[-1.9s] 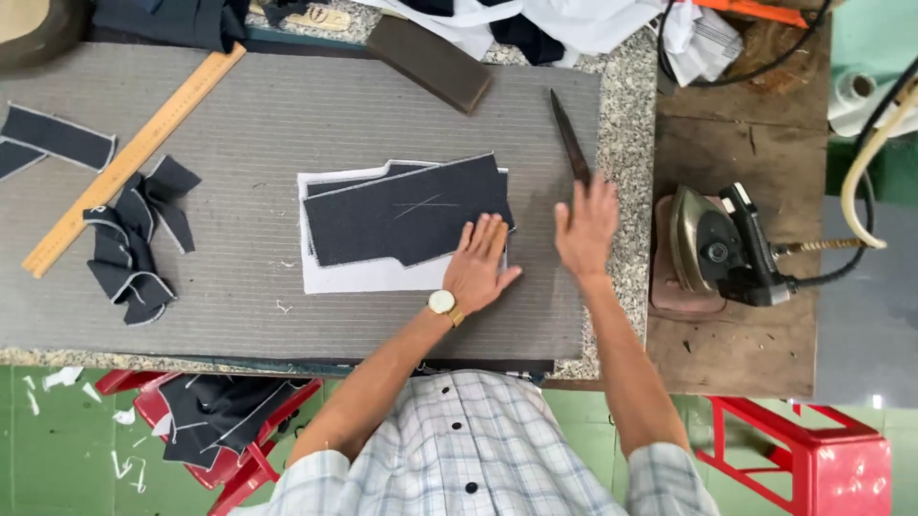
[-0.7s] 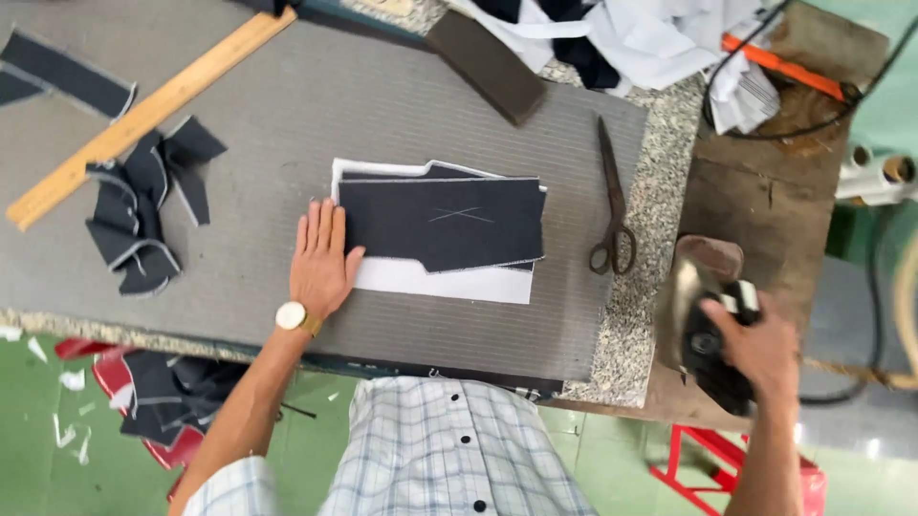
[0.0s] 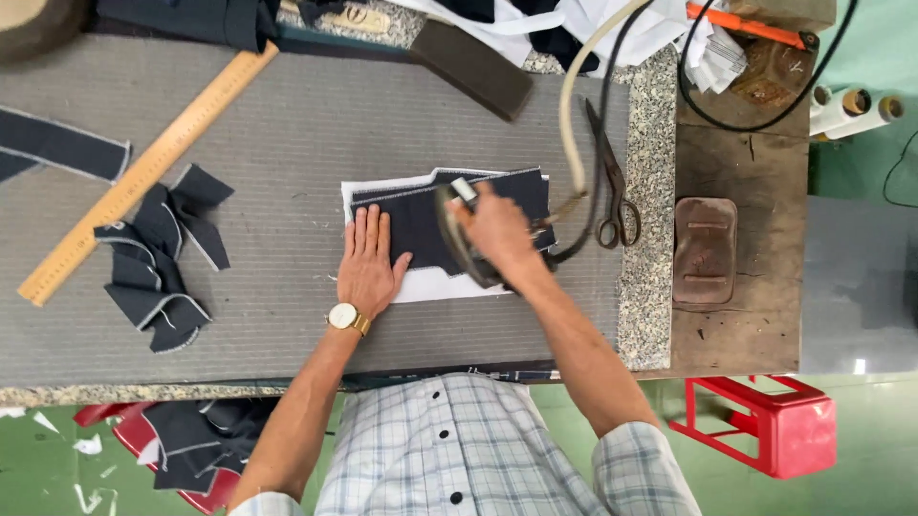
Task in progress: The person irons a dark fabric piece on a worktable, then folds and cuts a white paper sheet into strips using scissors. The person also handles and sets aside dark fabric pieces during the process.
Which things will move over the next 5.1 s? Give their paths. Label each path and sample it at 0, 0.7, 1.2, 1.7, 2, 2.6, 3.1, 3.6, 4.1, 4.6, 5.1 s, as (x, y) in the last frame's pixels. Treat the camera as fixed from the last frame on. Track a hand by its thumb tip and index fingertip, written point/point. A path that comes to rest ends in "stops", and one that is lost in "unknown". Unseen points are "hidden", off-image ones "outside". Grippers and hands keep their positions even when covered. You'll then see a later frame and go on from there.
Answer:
steam iron with black handle: (485, 236) (483, 230) (381, 258) (484, 233) (569, 245) (702, 326) (741, 257) (738, 249) stops
stack of dark fabric pieces with white lining: (445, 234) (445, 234) (445, 234) (445, 234) (445, 234) (455, 230) (498, 233) (535, 227) (510, 262) (234, 412) outside
left hand: (413, 254)/(386, 215) (384, 245)/(362, 213) (301, 300)/(277, 274) (354, 314)/(321, 284) (360, 284)/(321, 269) (383, 245)/(361, 233) (466, 236)/(431, 227) (535, 228)/(505, 210) (504, 264)/(497, 259) (253, 413)/(237, 409) outside
right hand: (452, 208)/(477, 196) (459, 188)/(483, 191) (328, 233)/(349, 225) (449, 199)/(470, 192) (551, 201)/(565, 221) (689, 283)/(699, 307) (751, 207)/(752, 241) (753, 228)/(774, 220) (582, 269)/(575, 264) (454, 279)/(448, 276) (405, 281)/(399, 275)

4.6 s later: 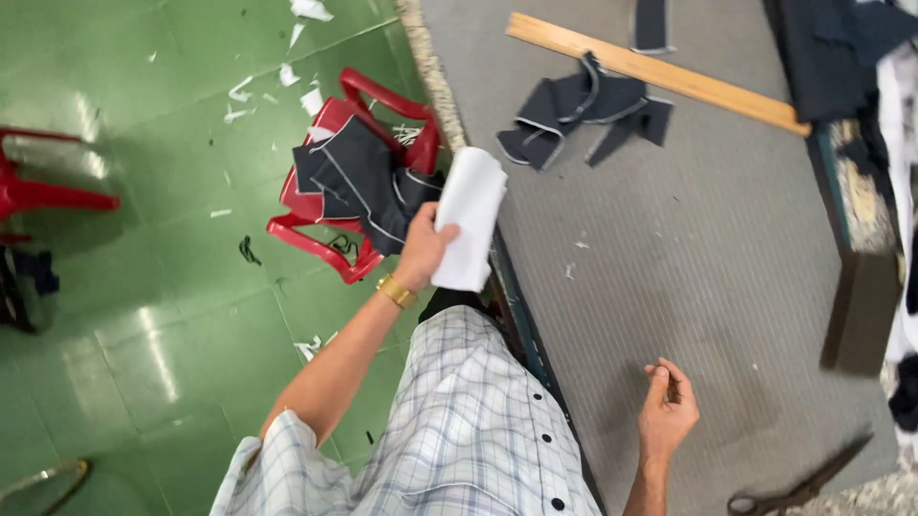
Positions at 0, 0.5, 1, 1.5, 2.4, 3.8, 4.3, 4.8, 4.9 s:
stack of dark fabric pieces with white lining: (468, 218) (308, 149) (338, 163) (350, 160) stops
long white paper sheet: hidden hidden hidden hidden hidden hidden (810, 256) (719, 302) (721, 306)
left hand: (456, 229)/(451, 213) (296, 151)/(287, 138) (331, 157)/(325, 164) (545, 120)/(556, 109) (675, 193)/(665, 158) unknown
right hand: (664, 371)/(658, 362) (646, 326)/(643, 316) (656, 353)/(653, 342) (637, 370)/(634, 361) (692, 397)/(700, 390) (734, 300)/(738, 295) (766, 324)/(744, 297) (716, 404)/(691, 377) (713, 403)/(696, 389)

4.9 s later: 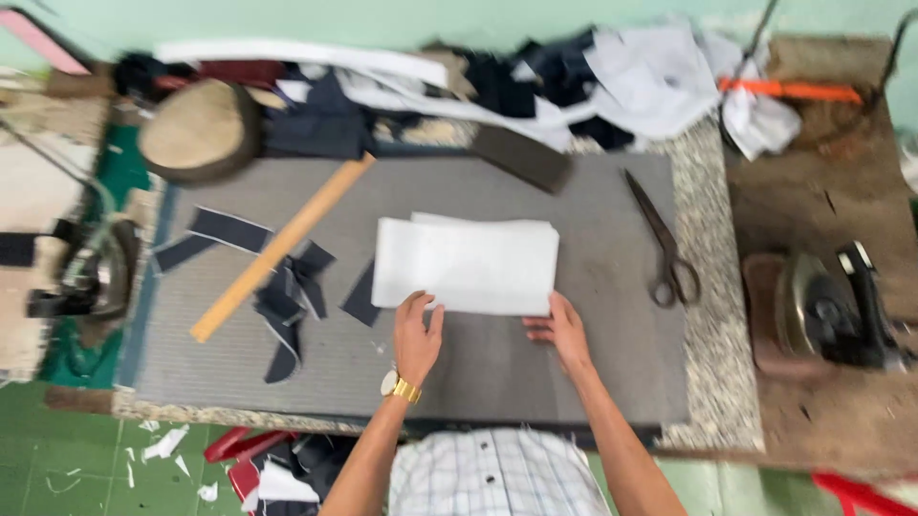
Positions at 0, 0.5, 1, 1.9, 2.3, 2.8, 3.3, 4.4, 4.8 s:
long white paper sheet: (466, 264) (470, 265) (472, 268) (460, 254) (417, 249) (414, 258) (396, 297) stops
left hand: (441, 306)/(433, 298) (398, 269)/(385, 264) (462, 286)/(461, 279) (448, 274)/(445, 265) (380, 270)/(377, 254) (257, 292)/(246, 283) (246, 293)/(210, 273) (475, 317)/(464, 281) (383, 295)/(362, 273)
right hand: (550, 295)/(548, 294) (439, 305)/(454, 259) (457, 301)/(465, 252) (464, 322)/(489, 249) (510, 290)/(533, 239) (617, 255)/(616, 244) (495, 343)/(505, 313) (542, 313)/(555, 290) (533, 290)/(542, 265)

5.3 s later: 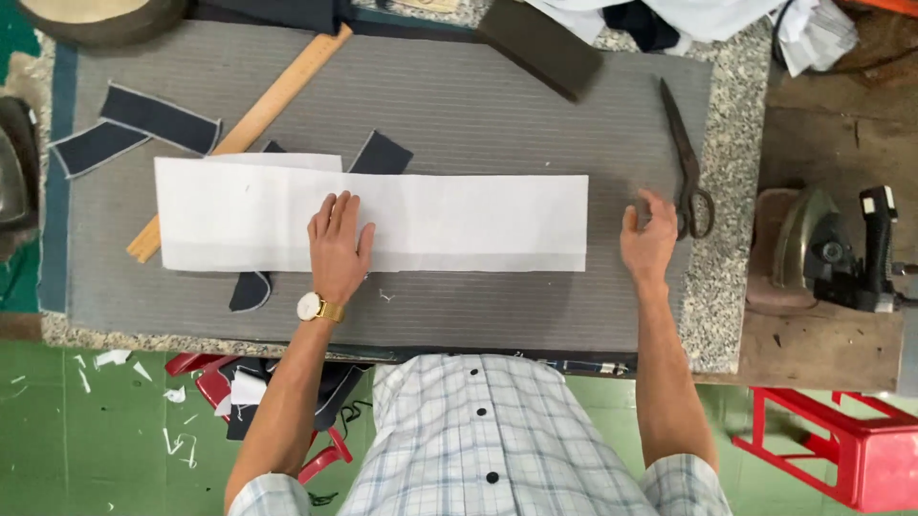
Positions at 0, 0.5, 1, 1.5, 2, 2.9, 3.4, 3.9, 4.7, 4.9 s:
long white paper sheet: (373, 219) (373, 219) (382, 217) (392, 217) (400, 215) (389, 215) (392, 228) (389, 251) (468, 336) (438, 324)
left hand: (371, 223)/(358, 198) (450, 234)/(447, 207) (524, 277)/(527, 233) (533, 259)/(545, 231) (532, 240)/(535, 229) (520, 217)/(524, 180) (479, 203)/(478, 163) (469, 216)/(468, 210) (488, 333)/(496, 242) (451, 335)/(477, 273)
right hand: (630, 208)/(638, 190) (569, 239)/(585, 232) (565, 241)/(567, 256) (582, 228)/(572, 257) (550, 264)/(553, 243) (499, 267)/(502, 243) (513, 276)/(516, 260) (521, 265)/(536, 231) (590, 287)/(559, 268) (540, 292)/(516, 261)

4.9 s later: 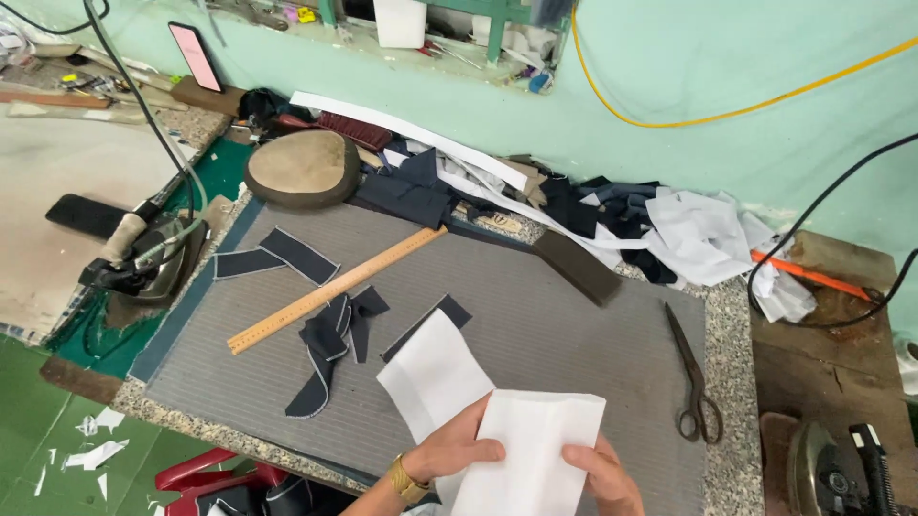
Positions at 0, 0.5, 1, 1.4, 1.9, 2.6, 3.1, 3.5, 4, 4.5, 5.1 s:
long white paper sheet: (502, 427) (476, 400) (546, 399) (517, 423) (615, 503) (522, 397) (540, 404) (557, 411) (573, 417) (578, 392) (619, 387)
left hand: (506, 443)/(525, 406) (540, 410)/(521, 411) (510, 424)/(499, 371) (538, 415)/(545, 405) (612, 490)/(612, 483) (474, 365)/(448, 352) (511, 392)/(491, 361) (561, 455)/(556, 425) (535, 410)/(526, 398) (566, 401)/(578, 388) (580, 397)/(588, 377)
right hand: (567, 448)/(547, 418) (521, 476)/(546, 398) (638, 408)/(640, 395) (554, 423)/(540, 425) (599, 428)/(599, 410) (637, 407)/(597, 401) (570, 425)/(562, 429) (569, 416)/(572, 423) (571, 429)/(578, 431) (595, 412)/(578, 398) (616, 405)/(609, 394)

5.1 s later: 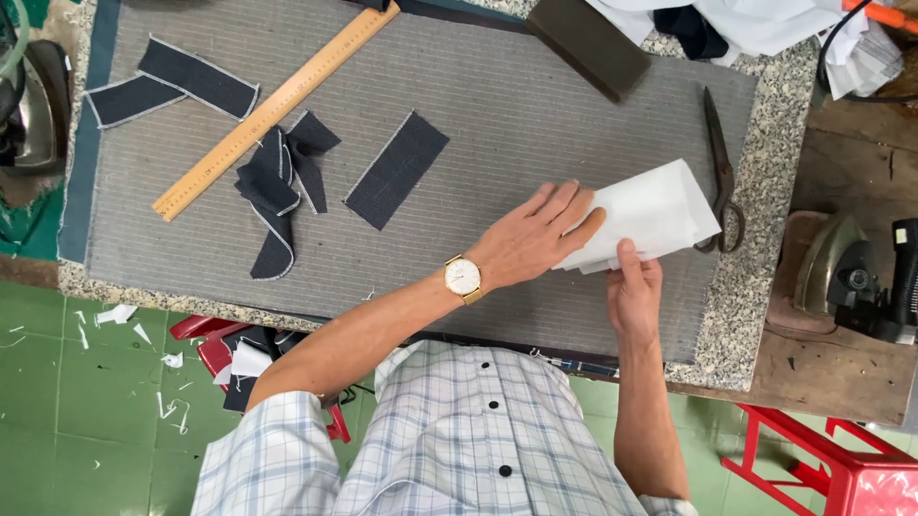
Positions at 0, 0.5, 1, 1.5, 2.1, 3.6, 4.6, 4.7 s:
long white paper sheet: (635, 216) (613, 239) (593, 220) (513, 225) outside outside hidden hidden
small folded white paper sheet: hidden hidden hidden outside outside outside (520, 242) (520, 240)
left hand: (585, 235)/(598, 211) (599, 257)/(628, 247) (554, 236)/(576, 215) (506, 213)/(509, 195) outside outside (471, 212)/(481, 204) (467, 221)/(478, 209)
right hand: (628, 237)/(620, 224) (622, 256)/(616, 233) (589, 227)/(571, 215) (511, 220)/(500, 215) (491, 134)/(505, 108) (493, 154)/(498, 140) (676, 274)/(670, 264) (681, 278)/(677, 267)

